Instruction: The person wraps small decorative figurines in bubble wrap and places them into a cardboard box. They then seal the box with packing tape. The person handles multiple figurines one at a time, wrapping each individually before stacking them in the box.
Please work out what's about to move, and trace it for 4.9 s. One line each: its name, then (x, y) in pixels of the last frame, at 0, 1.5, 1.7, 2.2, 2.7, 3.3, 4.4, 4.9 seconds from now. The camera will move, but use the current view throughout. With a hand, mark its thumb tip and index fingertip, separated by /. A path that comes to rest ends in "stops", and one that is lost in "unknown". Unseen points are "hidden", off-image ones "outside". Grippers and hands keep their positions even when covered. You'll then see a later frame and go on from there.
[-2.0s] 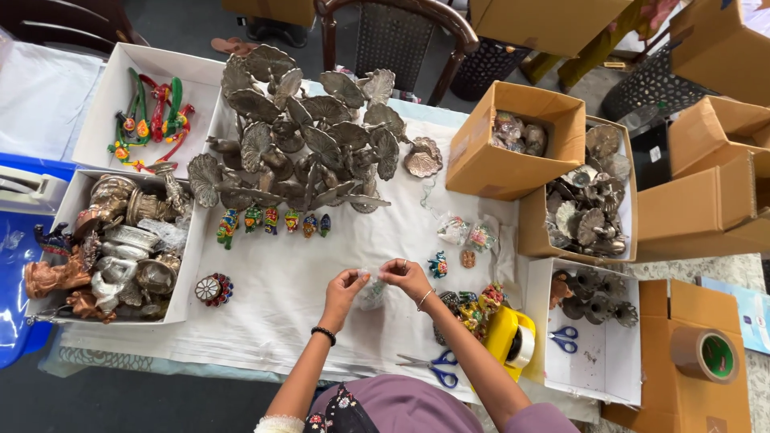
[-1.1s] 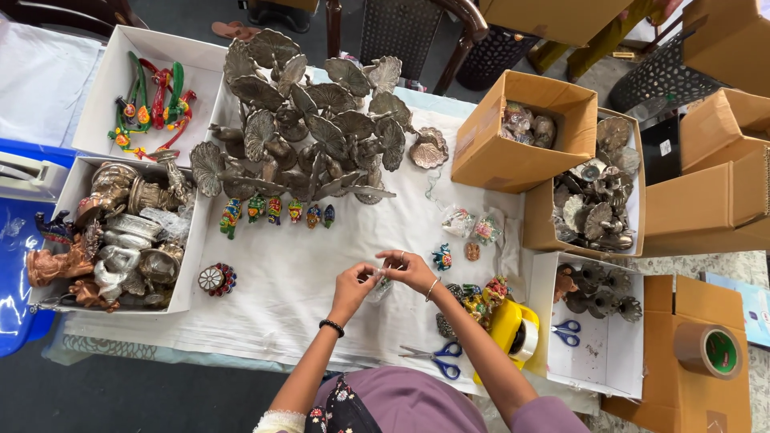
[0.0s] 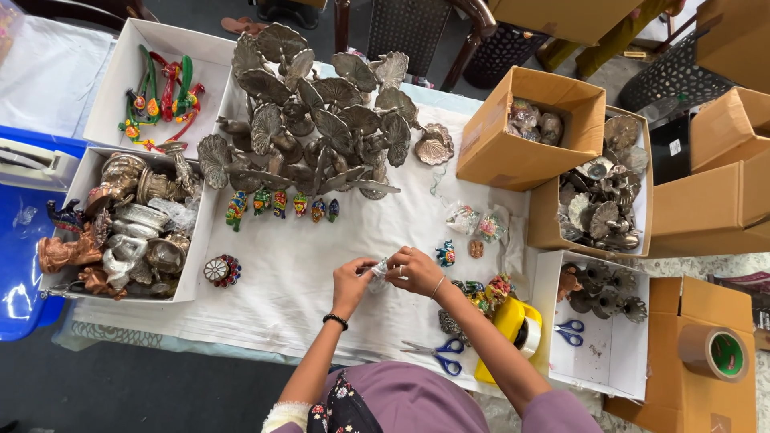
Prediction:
small open-top cardboard box: (531, 130) (531, 130) (531, 130) (545, 123) (369, 255) (383, 256) (379, 261) (376, 256)
plastic-wrapped greenish figurine: (381, 269) (571, 107) (541, 120) hidden hidden hidden hidden hidden
plastic-wrapped white and red figurine: (462, 218) (462, 218) (462, 218) (462, 218) (462, 218) (459, 216) (369, 275) (363, 266)
plastic-wrapped green and red figurine: (488, 226) (488, 226) (488, 226) (488, 226) (488, 226) (487, 218) (397, 247) (397, 247)
small blue painted elephant figurine: (445, 253) (445, 253) (445, 253) (445, 253) (445, 253) (445, 253) (432, 249) (472, 244)
small copper-colored oval ornament: (475, 248) (475, 248) (475, 248) (475, 248) (475, 248) hidden (435, 242) (433, 250)
left hand: (372, 270)/(376, 262) (433, 263)/(429, 252) (451, 228)/(448, 220) (305, 301)/(326, 296) (348, 297)/(339, 281) (345, 259)/(310, 216) (347, 263)/(355, 251) (399, 326)/(372, 307)
right hand: (388, 282)/(385, 279) (573, 113)/(593, 100) (531, 136)/(544, 118) (541, 153)/(546, 143) (419, 304)/(411, 304) (454, 231)/(468, 199) (419, 261)/(429, 241) (461, 242)/(466, 234)

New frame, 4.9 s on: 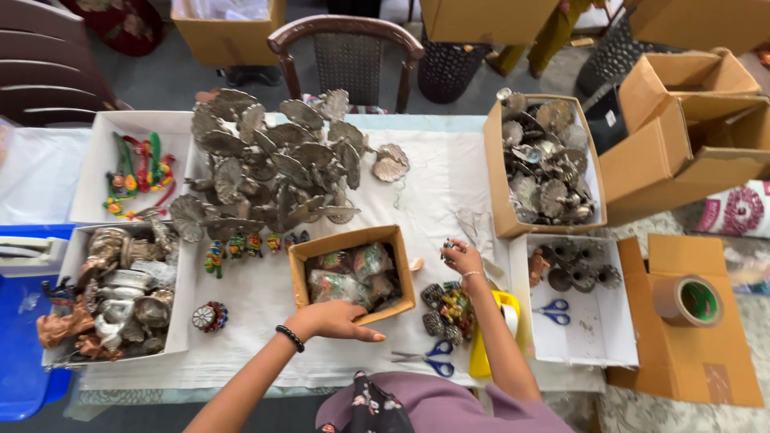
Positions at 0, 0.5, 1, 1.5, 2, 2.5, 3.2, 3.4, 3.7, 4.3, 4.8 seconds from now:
small open-top cardboard box: (351, 277) (346, 289) (366, 285) (360, 289) (361, 287) (357, 287) (345, 285) (350, 286) (349, 278) (342, 284) (341, 276)
small blue painted elephant figurine: (450, 249) hidden hidden hidden hidden hidden (427, 268) stops
left hand: (380, 336)/(359, 327) (378, 301)/(352, 305) (345, 318)/(337, 323) (342, 328)/(328, 326) (311, 305)/(287, 316) (322, 268)/(344, 207) (313, 216)/(300, 212) (296, 213)/(273, 232) (310, 232)/(302, 220) (289, 269)/(287, 270) (330, 255)/(317, 267)
right hand: (441, 250)/(445, 242) (408, 246)/(403, 242) (393, 306)/(408, 297) (395, 275)/(409, 276) (357, 289)/(372, 276) (389, 302)/(386, 257) (401, 308)/(394, 277) (392, 319)/(385, 308) (421, 347)/(392, 290) (390, 295)/(404, 266) (619, 280)/(658, 271)

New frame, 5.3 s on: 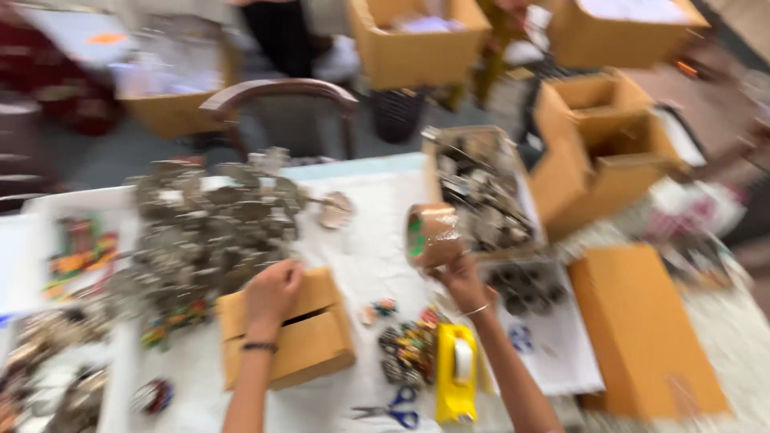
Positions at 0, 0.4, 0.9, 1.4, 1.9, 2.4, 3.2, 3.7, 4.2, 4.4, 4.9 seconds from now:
brown packing tape roll: (433, 235) (280, 233) (251, 215) (263, 214) (269, 211) (257, 211) (258, 211) (254, 218) (240, 217) (240, 217) (248, 221)
left hand: (300, 266)/(291, 276) (276, 233)/(284, 225) (274, 238)/(280, 223) (287, 242)/(285, 222) (293, 244)/(288, 219) (284, 240)/(275, 214) (278, 235)/(281, 225) (257, 228)/(270, 223) (266, 233)/(283, 230) (265, 234)/(283, 232) (272, 229)/(283, 243)
right hand: (431, 271)/(433, 251) (295, 263)/(290, 246) (298, 237)/(297, 219) (306, 233)/(300, 224) (302, 226)/(292, 223) (291, 226)/(291, 216) (301, 219)/(301, 211) (297, 225)/(297, 213) (287, 236)/(284, 219) (282, 240)/(279, 224) (283, 242)/(280, 226)

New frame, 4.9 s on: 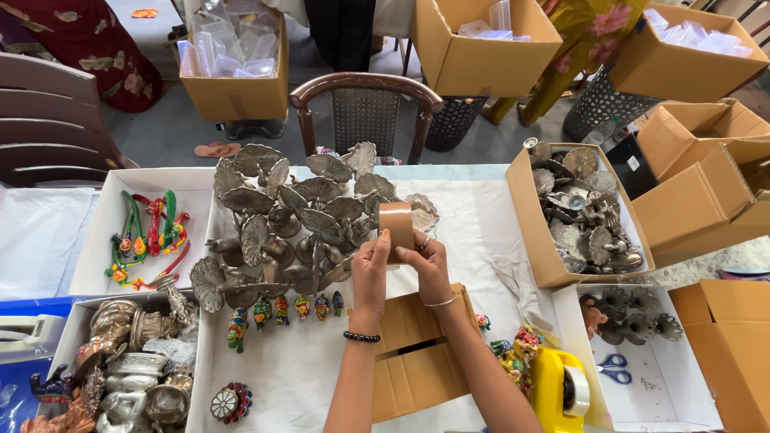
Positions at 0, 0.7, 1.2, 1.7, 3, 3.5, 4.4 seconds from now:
brown packing tape roll: (396, 229) (417, 222) (417, 223) (415, 223) (368, 249) (368, 253) (383, 222)
left hand: (383, 235)/(389, 250) (397, 240)/(396, 225) (391, 240)/(391, 225) (389, 236)/(387, 227) (319, 239)/(349, 236) (314, 243)/(351, 231) (382, 229)/(374, 210)
right hand: (401, 251)/(394, 233) (420, 238)/(415, 228) (414, 239)/(413, 230) (411, 239)/(409, 230) (383, 271)/(374, 251) (383, 284)/(381, 266) (403, 231)/(392, 218)

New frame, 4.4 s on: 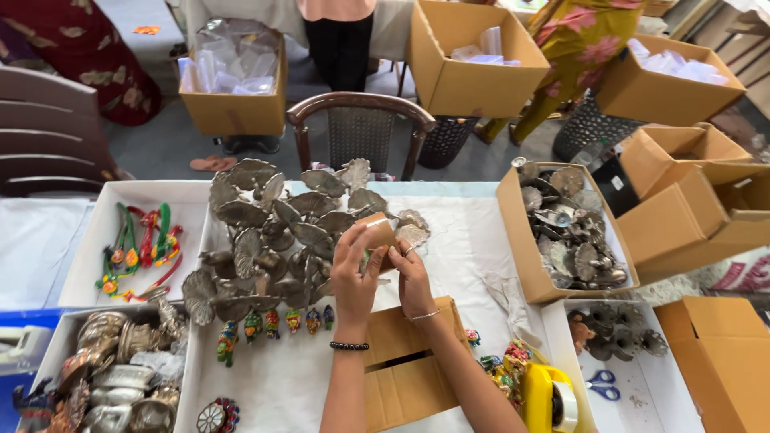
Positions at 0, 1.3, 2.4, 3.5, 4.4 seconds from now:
brown packing tape roll: (377, 238) (357, 255) (327, 268) (420, 264) (398, 286)
left hand: (376, 245)/(369, 227) (346, 249)/(344, 249) (319, 252)/(320, 257) (257, 354)/(274, 341) (349, 310)/(364, 300)
right hand: (396, 248)/(385, 234) (370, 266)/(368, 250) (365, 291)/(353, 278) (443, 247)/(441, 214) (405, 263)/(409, 243)

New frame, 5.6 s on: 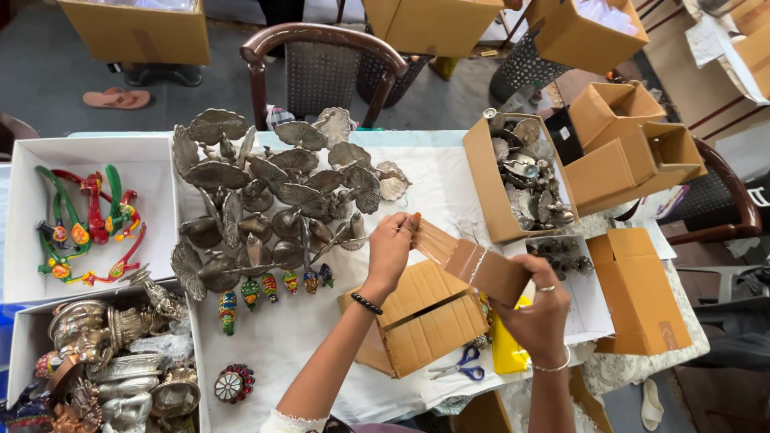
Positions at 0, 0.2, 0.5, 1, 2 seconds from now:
brown packing tape roll: (488, 272) (489, 294) (470, 341) (477, 411) (487, 430)
left hand: (418, 212)/(419, 231) (420, 216)/(420, 227) (427, 203)/(426, 204) (461, 288)/(469, 283) (495, 311)/(501, 307)
right hand: (491, 289)/(515, 261) (487, 318)/(519, 285) (454, 367)/(496, 329) (464, 430)/(491, 396) outside/(445, 405)

